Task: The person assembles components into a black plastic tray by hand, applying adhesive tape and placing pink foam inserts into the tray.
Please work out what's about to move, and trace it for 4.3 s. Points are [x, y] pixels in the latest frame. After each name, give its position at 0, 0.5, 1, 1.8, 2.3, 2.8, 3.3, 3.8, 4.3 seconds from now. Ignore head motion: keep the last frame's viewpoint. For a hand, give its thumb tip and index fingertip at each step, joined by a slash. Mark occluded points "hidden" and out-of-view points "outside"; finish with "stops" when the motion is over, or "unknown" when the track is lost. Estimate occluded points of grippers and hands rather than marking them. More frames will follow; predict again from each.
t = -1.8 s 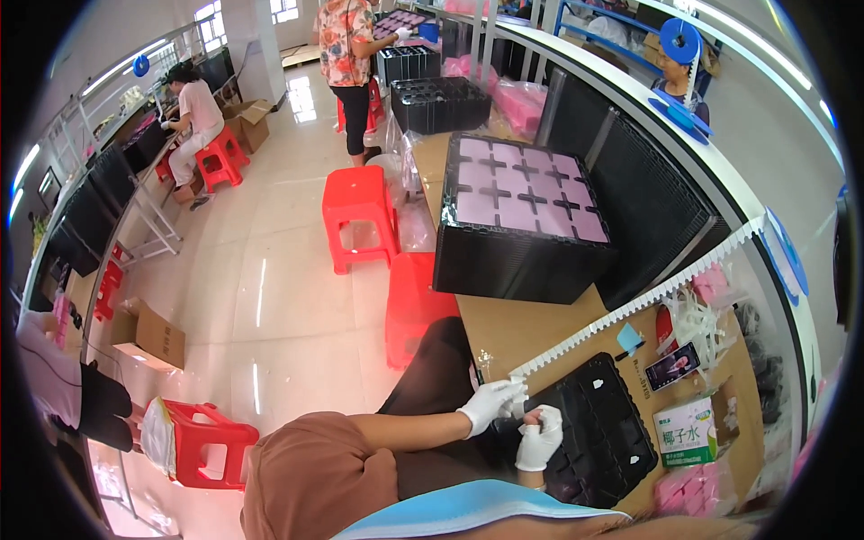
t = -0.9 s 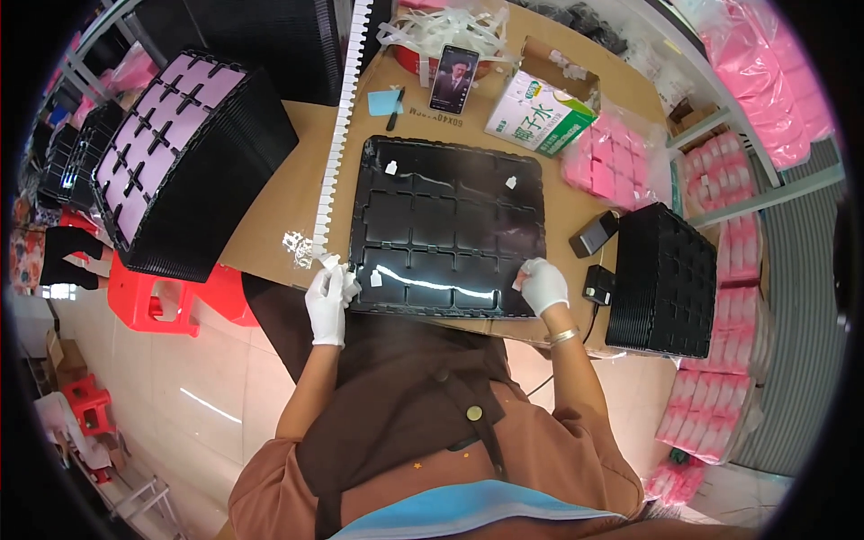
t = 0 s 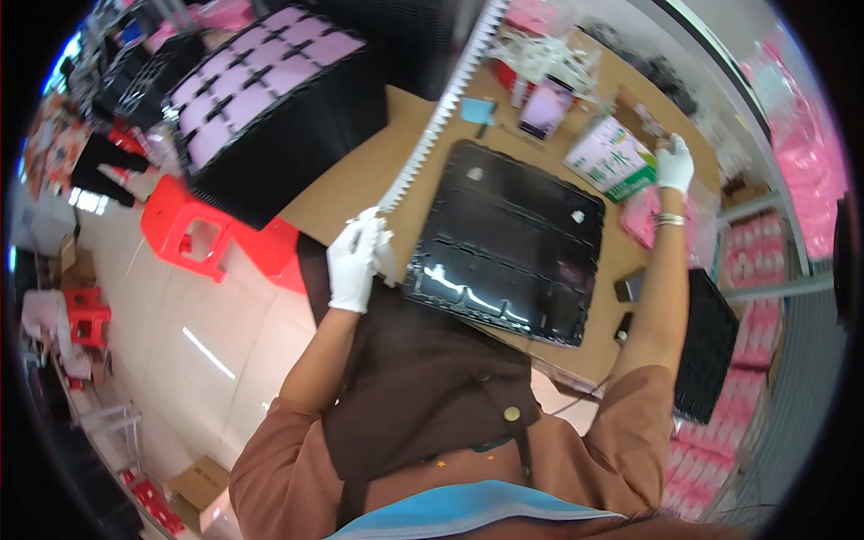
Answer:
white adhesive tab strip: [440, 115] [436, 92] [431, 108] [432, 134] [435, 118] [433, 121] [433, 104] [422, 113] [417, 129]
left hand: [372, 223]/[381, 222] [367, 220]/[378, 218] [389, 223]/[399, 225] [417, 266]/[418, 268] stops
right hand: [657, 145]/[659, 139] [397, 239]/[398, 237] [441, 261]/[453, 252] [572, 275]/[579, 273] [583, 221]/[578, 220] [582, 221]/[582, 220] [487, 174]/[484, 171] [485, 175]/[485, 176] [453, 267]/[448, 263]

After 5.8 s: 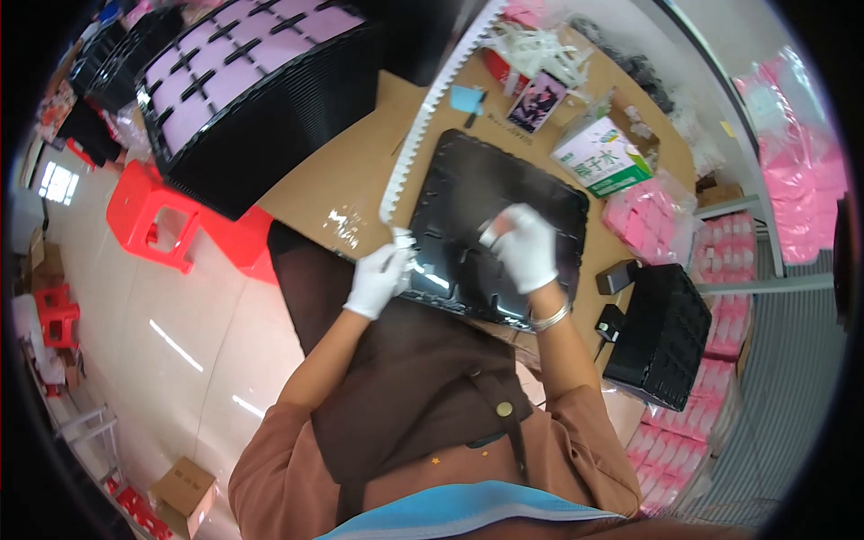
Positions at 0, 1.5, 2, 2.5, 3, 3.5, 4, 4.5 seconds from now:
pink foam grid sheet: hidden [576, 247] [535, 252] [515, 238] [506, 234] stops
left hand: [404, 254]/[408, 255] [507, 198]/[536, 234] [479, 208]/[469, 207] [460, 179]/[454, 183] [448, 171]/[437, 174] [465, 184]/[462, 165] [478, 200]/[476, 167] [414, 303]/[427, 271]
right hand: [512, 233]/[503, 228] [530, 284]/[528, 280] [474, 274]/[473, 269] [487, 281]/[490, 269] [523, 282]/[523, 273] [589, 234]/[584, 227] [556, 204]/[556, 199] [552, 299]/[549, 303]

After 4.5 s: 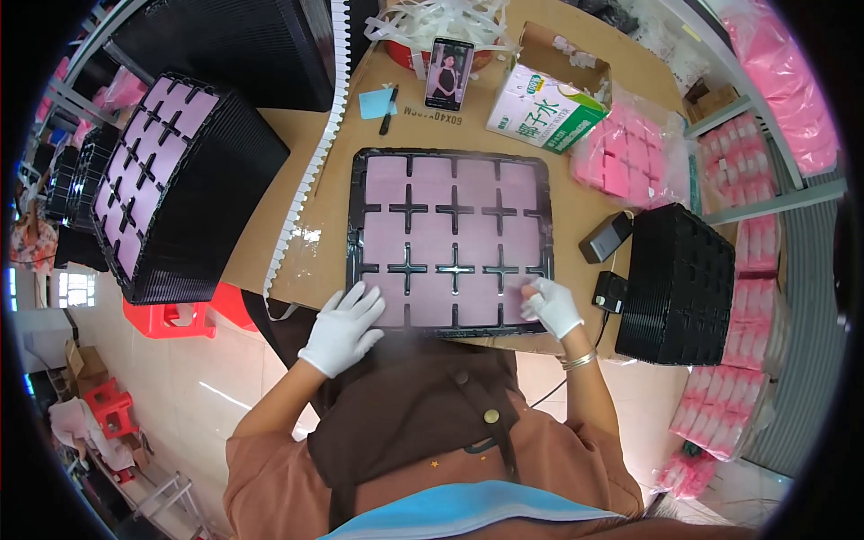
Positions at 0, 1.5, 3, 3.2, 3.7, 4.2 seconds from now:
white adhesive tab strip: [329, 132] [329, 132] [326, 89] [329, 87] [323, 96] [318, 124]
black plastic tray: [451, 240] [146, 169] stops
pink foam grid sheet: [452, 240] [151, 165] [149, 173] stops
left hand: [375, 332]/[378, 298] [123, 259]/[127, 252] [322, 250]/[331, 246] [310, 249]/[320, 244] [307, 252]/[317, 247] [314, 252]/[323, 242]
right hand: [530, 284]/[531, 287] [441, 263]/[438, 260] [351, 271]/[353, 270] [361, 256]/[361, 254] [364, 220]/[365, 206] [371, 285]/[371, 277]

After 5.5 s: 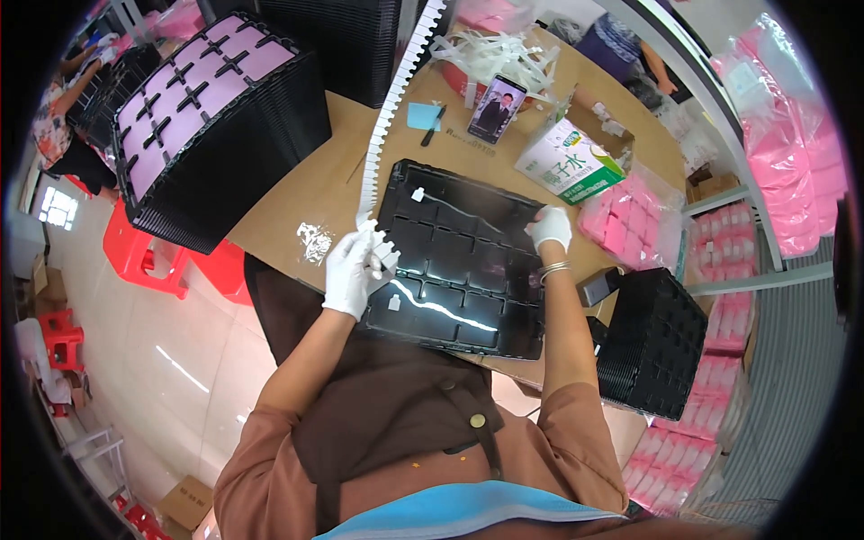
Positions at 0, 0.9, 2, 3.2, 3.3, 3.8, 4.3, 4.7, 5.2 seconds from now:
white adhesive tab strip: [386, 115] [385, 122] [392, 135] [360, 119] [352, 121] [333, 146] [329, 160] [344, 135] [350, 88]
small white tape tab: [417, 194] [417, 194] [417, 194] [425, 205] [424, 198] [416, 260] hidden hidden hidden
left hand: [369, 230]/[377, 231] [367, 238]/[377, 240] [325, 251]/[332, 247] [321, 258]/[329, 255] [319, 257]/[328, 253] [310, 255]/[320, 254] [309, 258]/[319, 253] [284, 253]/[293, 253] [234, 261]/[236, 257]
right hand: [532, 227]/[540, 222] [448, 278]/[450, 273] [539, 230]/[539, 228] [431, 200]/[431, 201] [433, 195]/[433, 194] [433, 252]/[426, 248] [415, 299]/[412, 299] [547, 189]/[547, 182] [633, 195]/[633, 199]

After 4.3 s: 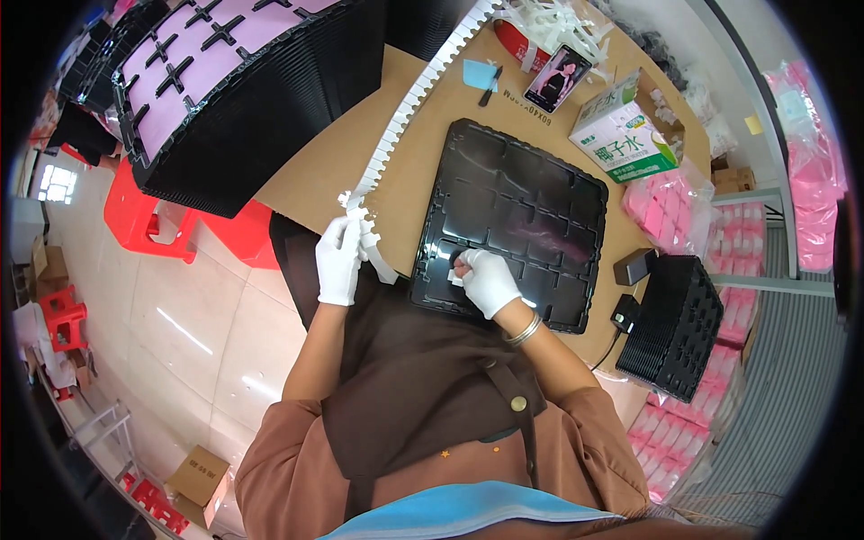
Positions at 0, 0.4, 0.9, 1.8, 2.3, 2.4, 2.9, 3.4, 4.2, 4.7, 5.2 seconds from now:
white adhesive tab strip: [405, 111] [425, 84] [412, 35] [545, 66] stops
pink foam grid sheet: hidden hidden [667, 200] [663, 195] [683, 201] [663, 215] [558, 240] [525, 222] [526, 220] [519, 231] [524, 229]
left hand: [357, 220]/[366, 216] [325, 215]/[334, 214] [259, 224]/[261, 219] [526, 226]/[527, 220] [532, 199]/[540, 232] [540, 194]/[564, 244] [498, 228]/[486, 261] [503, 231]/[508, 243] [462, 208]/[468, 223] [444, 258]/[432, 229] [449, 211]/[438, 183]
right hand: [466, 267]/[462, 266] [612, 167]/[612, 160] [671, 179]/[670, 183] [634, 203]/[636, 194] [677, 222]/[677, 222] [642, 243]/[640, 236] [519, 272]/[514, 269] [582, 185]/[583, 182] [588, 267]/[586, 262] [572, 280]/[575, 272] [615, 265]/[616, 255]

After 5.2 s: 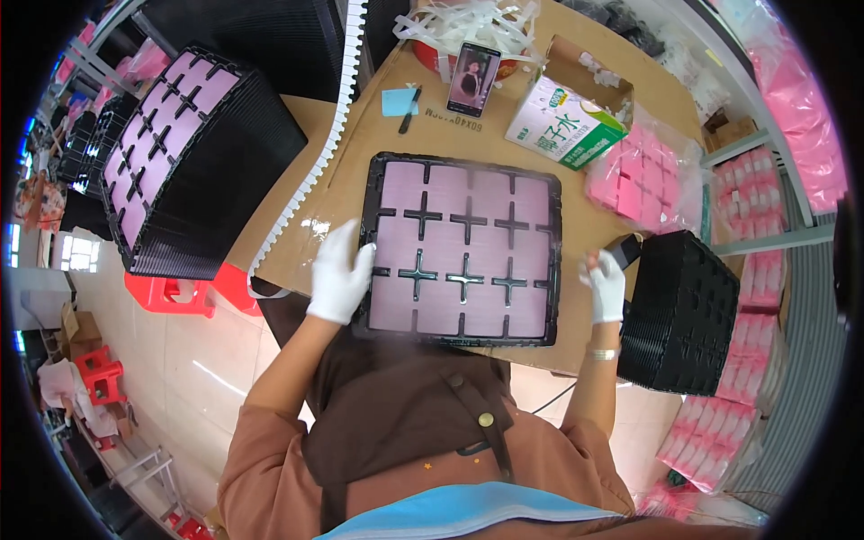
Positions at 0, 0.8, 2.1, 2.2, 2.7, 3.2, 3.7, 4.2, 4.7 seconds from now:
white adhesive tab strip: [336, 132] [336, 132] [364, 89] [363, 86] [330, 115] [324, 110] [308, 104] [336, 100] [328, 113]
black plastic tray: [462, 248] [462, 248] [161, 143] [168, 140] [160, 142] stops
pink foam grid sheet: [463, 248] [463, 248] [161, 143] [167, 140] [160, 142] stops
small white tape tab: hidden hidden hidden hidden hidden hidden hidden [409, 194] [392, 198]
left hand: [372, 250]/[359, 225] [398, 265]/[397, 227] [112, 250]/[113, 244] [120, 244]/[123, 239] [200, 224]/[181, 205] [292, 183]/[300, 191] [288, 201]/[306, 202] [307, 222]/[315, 224] [320, 227]/[328, 225]
right hand: [586, 264]/[586, 252] [551, 226]/[547, 225] [354, 131]/[369, 120] [353, 131]/[362, 124] [348, 134]/[347, 139] [338, 228]/[333, 223] [339, 248]/[342, 244] [413, 192]/[416, 185] [352, 249]/[353, 242]

